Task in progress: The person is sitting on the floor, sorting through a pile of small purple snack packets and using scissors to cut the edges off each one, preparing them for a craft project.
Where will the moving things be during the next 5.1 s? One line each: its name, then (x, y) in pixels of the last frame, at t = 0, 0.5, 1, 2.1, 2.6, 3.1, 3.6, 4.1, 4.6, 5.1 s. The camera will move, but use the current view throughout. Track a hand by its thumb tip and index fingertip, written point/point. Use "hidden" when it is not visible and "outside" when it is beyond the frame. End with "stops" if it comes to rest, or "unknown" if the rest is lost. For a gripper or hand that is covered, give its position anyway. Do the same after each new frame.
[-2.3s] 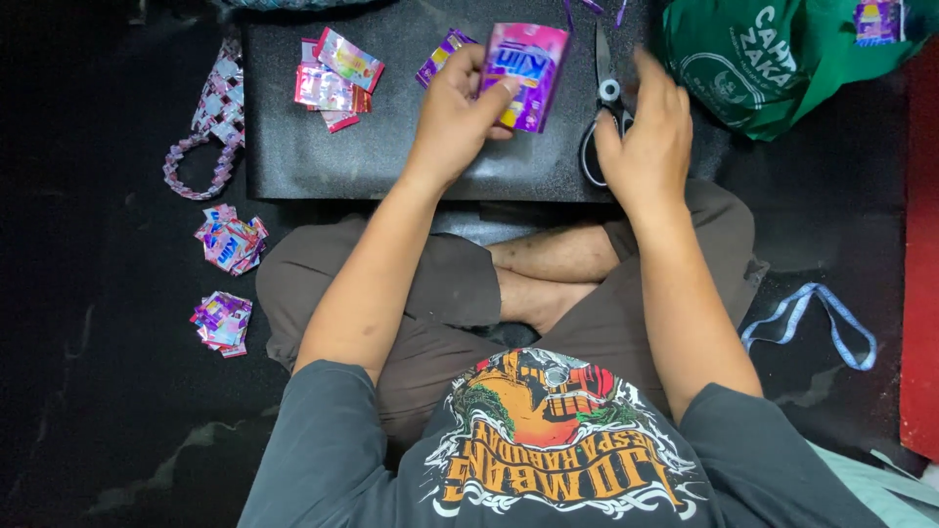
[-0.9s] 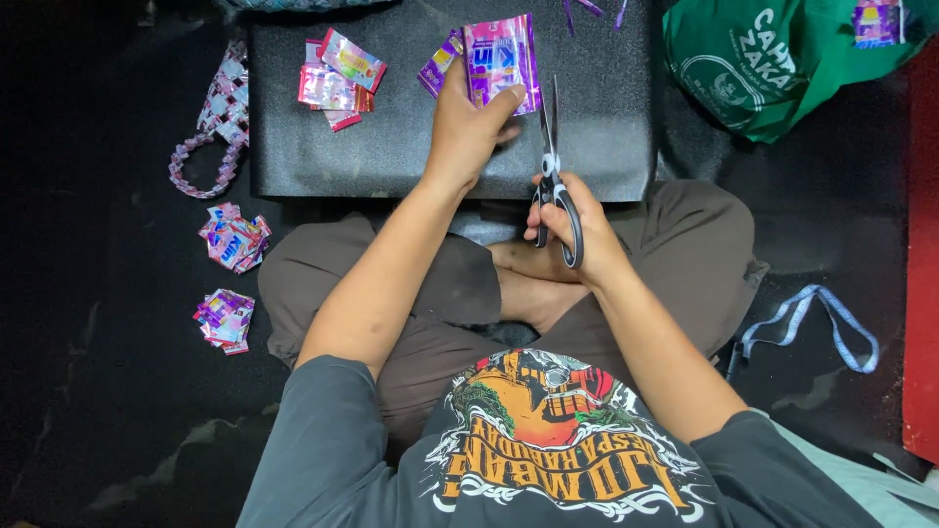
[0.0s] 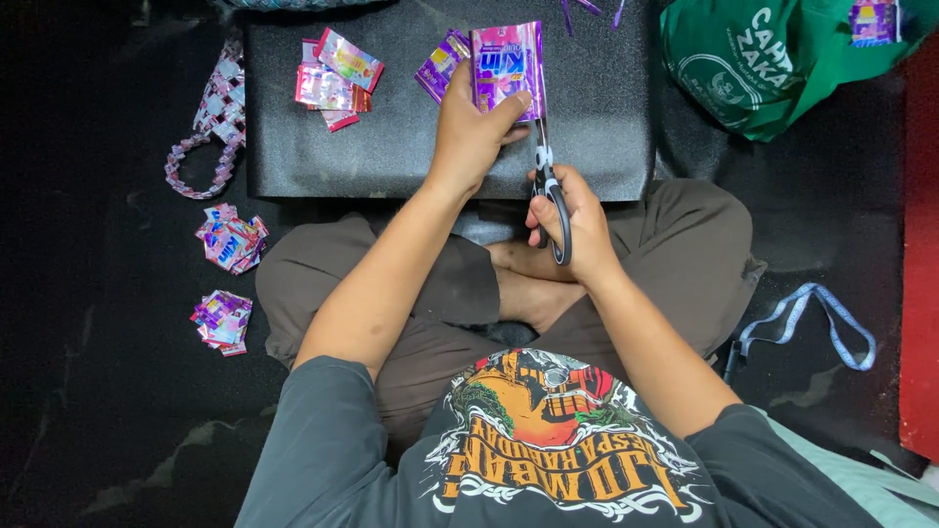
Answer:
purple and pink Klin packet: (508, 70) (508, 72) (508, 75) (522, 92) (526, 98) (528, 100) (531, 104) (559, 113) (562, 123) (502, 75)
black and white scissors: (544, 164) (543, 163) (542, 164) (550, 160) (553, 158) (553, 159) (554, 159) (645, 112) (635, 111) (549, 169)
left hand: (524, 95)/(504, 65) (525, 96)/(504, 67) (526, 98)/(504, 67) (539, 113)/(520, 78) (544, 122)/(526, 84) (546, 123)/(528, 88) (550, 129)/(532, 92) (535, 129)/(543, 115) (574, 129)/(568, 130) (527, 100)/(511, 80)
right hand: (532, 196)/(532, 180) (531, 193)/(530, 179) (531, 193)/(529, 183) (534, 186)/(533, 181) (538, 179)/(536, 180) (536, 179)/(537, 181) (538, 176)/(540, 183) (586, 147)/(615, 128) (573, 146)/(604, 125) (531, 207)/(537, 182)

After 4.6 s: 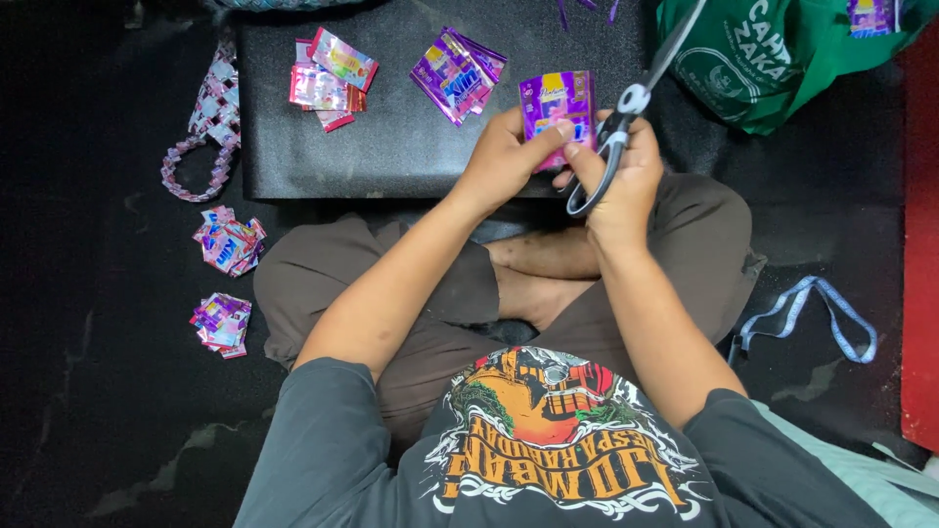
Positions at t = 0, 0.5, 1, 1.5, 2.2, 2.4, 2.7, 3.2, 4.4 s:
purple and pink Klin packet: (558, 119) (497, 72) (504, 78) (507, 81) (505, 82) (507, 83) (509, 85) (517, 98) (521, 109)
black and white scissors: (631, 106) (545, 166) (541, 169) (541, 169) (541, 168) stops
left hand: (570, 125)/(564, 126) (522, 96)/(506, 76) (530, 106)/(516, 84) (533, 105)/(518, 85) (533, 105)/(517, 84) (535, 106)/(517, 88) (536, 107)/(516, 87) (542, 123)/(525, 94) (545, 136)/(528, 102)
right hand: (570, 142)/(600, 120) (528, 205)/(534, 179) (522, 206)/(528, 183) (524, 201)/(529, 185) (524, 198)/(529, 185) (525, 199)/(530, 186) (524, 199)/(530, 186) (527, 194)/(532, 187) (527, 189)/(533, 187)

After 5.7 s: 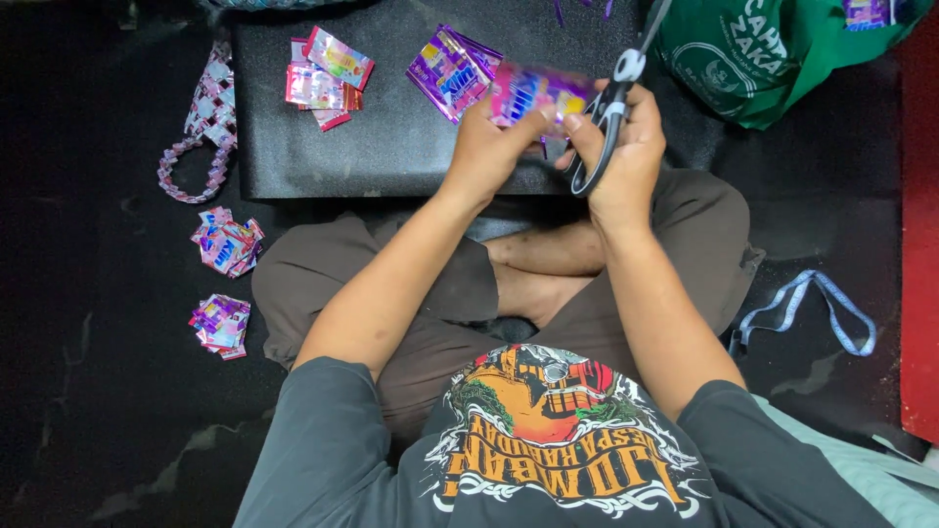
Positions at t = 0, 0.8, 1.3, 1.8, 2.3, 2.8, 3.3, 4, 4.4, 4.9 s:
purple and pink Klin packet: (540, 101) (501, 74) (501, 74) (502, 76) (514, 86) (506, 81) (539, 80) (562, 123) (528, 106) (499, 84)
black and white scissors: (627, 72) (540, 154) (538, 153) (540, 154) (548, 148) (572, 138) (623, 114) (651, 85) (598, 117) (563, 149)
left hand: (553, 110)/(548, 105) (520, 86)/(504, 72) (520, 85)/(504, 69) (523, 88)/(503, 70) (533, 97)/(514, 78) (529, 98)/(508, 82) (549, 123)/(531, 83) (561, 128)/(549, 110) (525, 102)/(528, 84) (506, 85)/(490, 46)
right hand: (566, 116)/(598, 92) (522, 190)/(526, 166) (522, 187)/(525, 171) (522, 186)/(525, 172) (530, 177)/(532, 168) (547, 167)/(552, 157) (585, 145)/(601, 130) (596, 143)/(626, 103) (563, 160)/(583, 137) (549, 196)/(546, 162)

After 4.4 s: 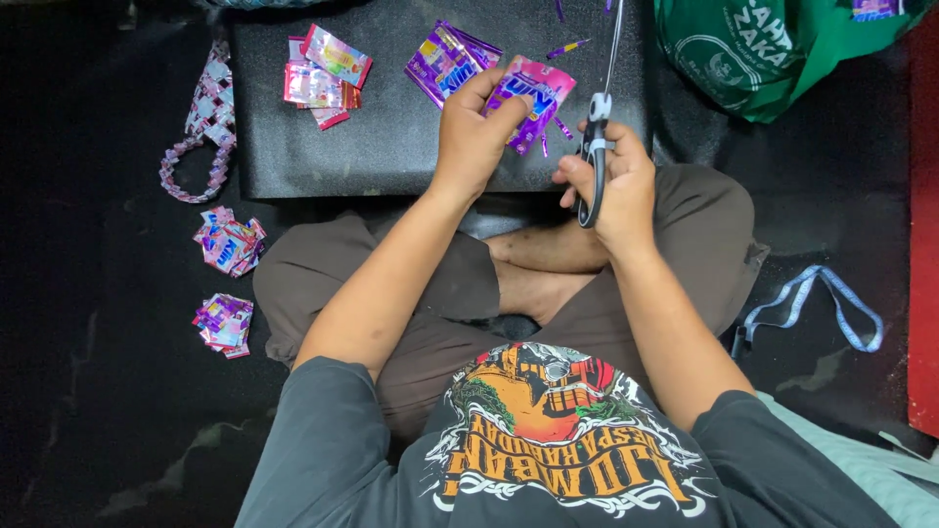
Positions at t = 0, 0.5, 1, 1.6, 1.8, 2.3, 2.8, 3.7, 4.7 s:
purple and pink Klin packet: (528, 103) (498, 81) (477, 79) (486, 86) (485, 87) (485, 87) (493, 99) (503, 86) (505, 70)
black and white scissors: (599, 113) (563, 145) (542, 159) (540, 157) (539, 157) (538, 158) (540, 156) (561, 148) (525, 176)
left hand: (525, 98)/(528, 80) (505, 81)/(488, 42) (485, 76)/(471, 30) (495, 83)/(483, 38) (495, 84)/(483, 39) (497, 83)/(484, 39) (505, 96)/(496, 47) (514, 92)/(497, 59) (494, 80)/(475, 43)
right hand: (563, 157)/(583, 133) (549, 193)/(547, 159) (530, 205)/(529, 172) (529, 199)/(527, 171) (528, 198)/(526, 172) (526, 196)/(526, 177) (525, 190)/(528, 176) (552, 177)/(540, 167) (520, 213)/(514, 192)

